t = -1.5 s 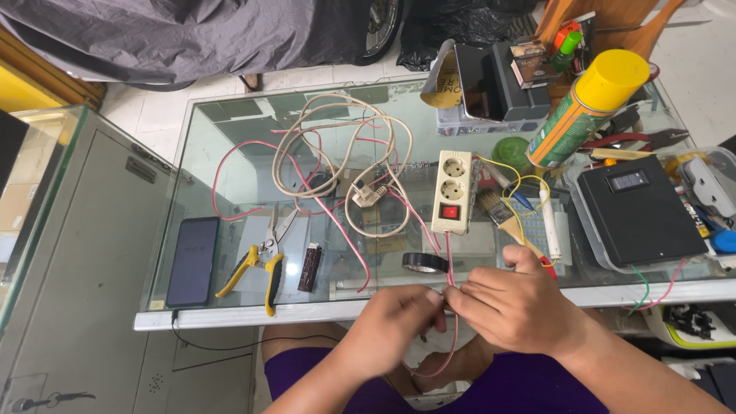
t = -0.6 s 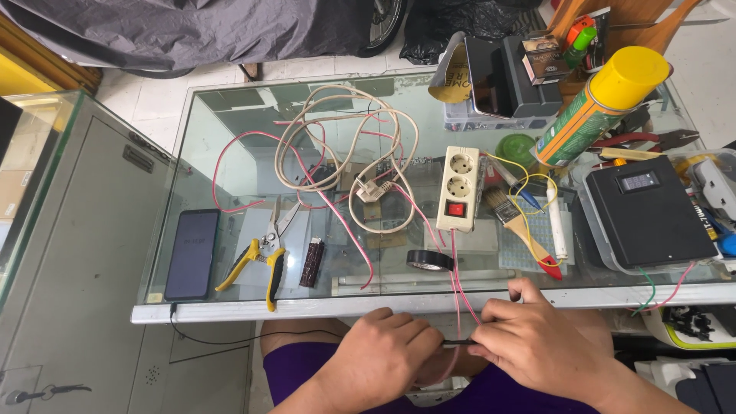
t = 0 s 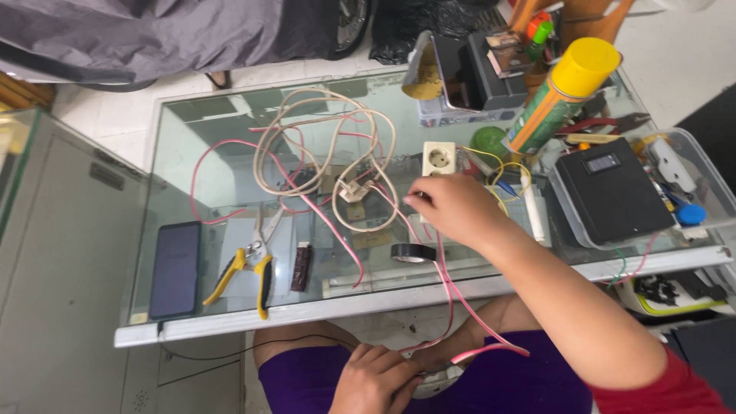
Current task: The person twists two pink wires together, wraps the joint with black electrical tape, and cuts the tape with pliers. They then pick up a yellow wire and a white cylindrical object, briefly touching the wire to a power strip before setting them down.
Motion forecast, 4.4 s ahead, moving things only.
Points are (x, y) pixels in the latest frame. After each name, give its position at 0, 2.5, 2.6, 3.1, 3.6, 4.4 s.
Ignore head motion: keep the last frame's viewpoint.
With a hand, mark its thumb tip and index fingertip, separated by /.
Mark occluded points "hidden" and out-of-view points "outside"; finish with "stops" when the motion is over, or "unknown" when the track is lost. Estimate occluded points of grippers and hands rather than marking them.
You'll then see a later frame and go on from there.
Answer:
pink power strip cord: (443, 336) (434, 289) (437, 295) (490, 317) (532, 329) (548, 327)
thin yellow wire: (503, 170) (503, 170) (503, 170) (503, 170) (503, 170) (491, 160)
left hand: (420, 376)/(418, 367) (454, 333)/(460, 319) (477, 348)/(482, 323) (489, 347)/(490, 343) (457, 201)/(461, 184) (522, 201)/(535, 206)

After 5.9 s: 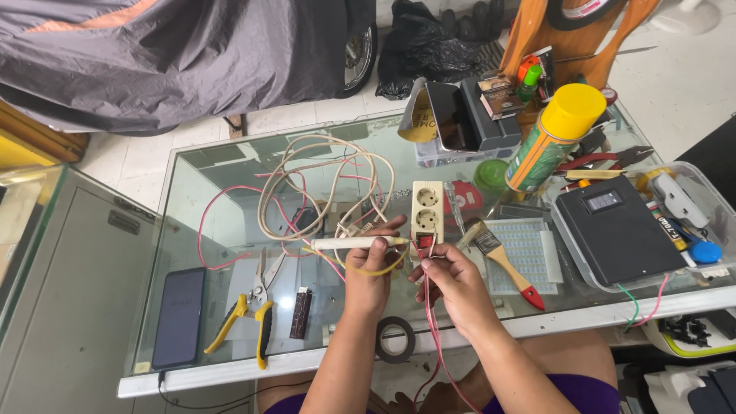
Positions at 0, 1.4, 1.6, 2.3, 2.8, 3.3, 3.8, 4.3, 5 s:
pink power strip cord: (435, 334) (423, 313) (417, 309) (393, 317) (398, 309) (394, 299) (392, 290) (397, 292) (399, 290)
white cylindrical test probe: (354, 243) (311, 249) (306, 249) (293, 258) (284, 277) (289, 268) (296, 265) stops
blue-tipped test probe: hidden (456, 252) (456, 257) (549, 223) (506, 208) (467, 172) (451, 176) (451, 177) (428, 186)
thin yellow wire: (374, 271) (359, 269) (352, 269) (379, 237) (389, 233) (388, 215) (390, 219) (394, 219) (391, 228)
paintbrush with red-tipped handle: (503, 260) (481, 234) (478, 231) (470, 243) (470, 243) hidden hidden hidden hidden
left hand: (381, 237)/(395, 234) (325, 244)/(339, 238) (319, 244)/(334, 238) (297, 260)/(316, 260) (306, 254)/(315, 246) (310, 250)/(321, 244) (319, 249)/(331, 242) (323, 249)/(334, 242) (326, 248)/(336, 242)
right hand: (424, 262)/(422, 255) (471, 250)/(478, 256) (454, 238)/(461, 250) (537, 234)/(532, 218) (491, 210)/(500, 197) (457, 168)/(456, 152) (436, 177)/(440, 148) (435, 181)/(438, 169) (420, 192)/(419, 182)

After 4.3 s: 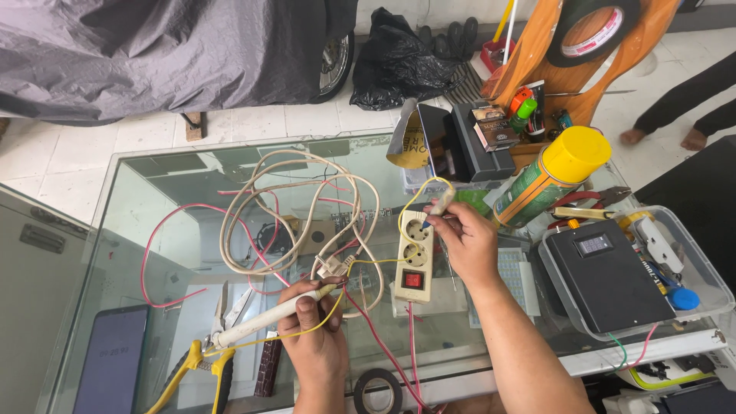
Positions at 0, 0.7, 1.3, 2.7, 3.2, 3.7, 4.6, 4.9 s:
blue-tipped test probe: (438, 208) (414, 215) (417, 210) (409, 233) (410, 233) (411, 233) (412, 213) (415, 210)
thin yellow wire: (383, 261) (380, 271) (379, 268) (377, 279) (377, 279) (378, 280) (378, 274) (379, 271)
right hand: (429, 219)/(432, 206) (411, 229)/(411, 217) (413, 223)/(410, 208) (408, 246)/(404, 231) (409, 246)/(404, 232) (409, 247)/(403, 233) (410, 224)/(407, 213) (411, 225)/(408, 206)

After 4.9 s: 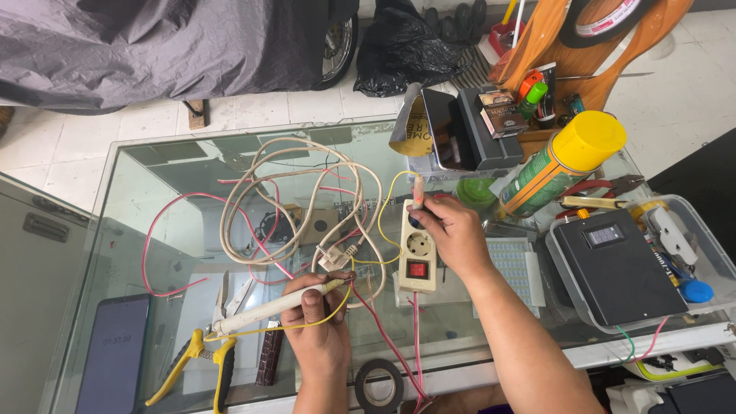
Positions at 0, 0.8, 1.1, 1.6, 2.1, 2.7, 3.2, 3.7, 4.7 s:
pink power strip cord: (393, 348) (393, 348) (393, 348) (392, 348) (392, 349) (412, 382) outside outside outside
white cylindrical test probe: (271, 307) (272, 307) (272, 307) (272, 307) (270, 308) (293, 342) (298, 353) (488, 386) (549, 307)
blue-tipped test probe: (417, 199) (444, 193) (437, 194) (437, 194) (426, 214) (516, 209) (459, 349) (454, 353) (446, 360)
thin yellow wire: (379, 262) (381, 258) (382, 255) (383, 252) (381, 268) (428, 277) (404, 347) (375, 360) (508, 363)
left hand: (308, 294)/(321, 284) (308, 294)/(321, 284) (308, 294)/(320, 284) (308, 296)/(321, 284) (306, 296)/(320, 284) (344, 313)/(349, 296) (351, 335)/(360, 321) (490, 351)/(534, 309) (454, 384)/(434, 363)
right hand: (413, 214)/(411, 195) (438, 204)/(437, 187) (432, 205)/(429, 193) (432, 205)/(429, 193) (422, 226)/(418, 213) (504, 221)/(491, 214) (425, 380)/(434, 369) (420, 363)/(419, 352) (463, 329)/(441, 351)

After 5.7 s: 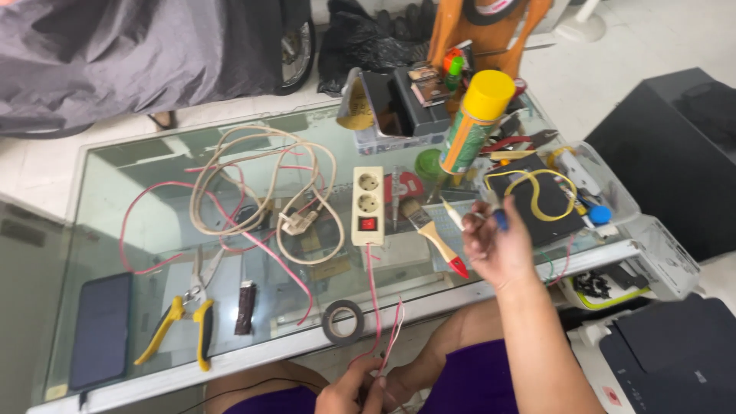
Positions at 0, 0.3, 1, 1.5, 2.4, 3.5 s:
pink power strip cord: (379, 356) (374, 359) (352, 346) (371, 332) (367, 360) (389, 364)
white cylindrical test probe: (462, 223) (460, 222) (478, 245) stops
blue-tipped test probe: (495, 216) (488, 211) (478, 230) (461, 211) stops
thin yellow wire: (535, 190) (521, 197) (502, 204) (489, 217) stops
loose pink wire: (224, 213) (224, 213) (224, 213) (224, 213) (236, 223) outside
left hand: (381, 385)/(383, 368) (373, 383)/(373, 363) (349, 354)/(352, 338) (374, 349)/(374, 345) (297, 313)/(302, 303) outside
right hand: (506, 196)/(477, 212) (508, 193)/(469, 207) (491, 224)/(509, 199) (374, 322)/(367, 325) (427, 282)/(417, 289) (436, 254)/(426, 254)

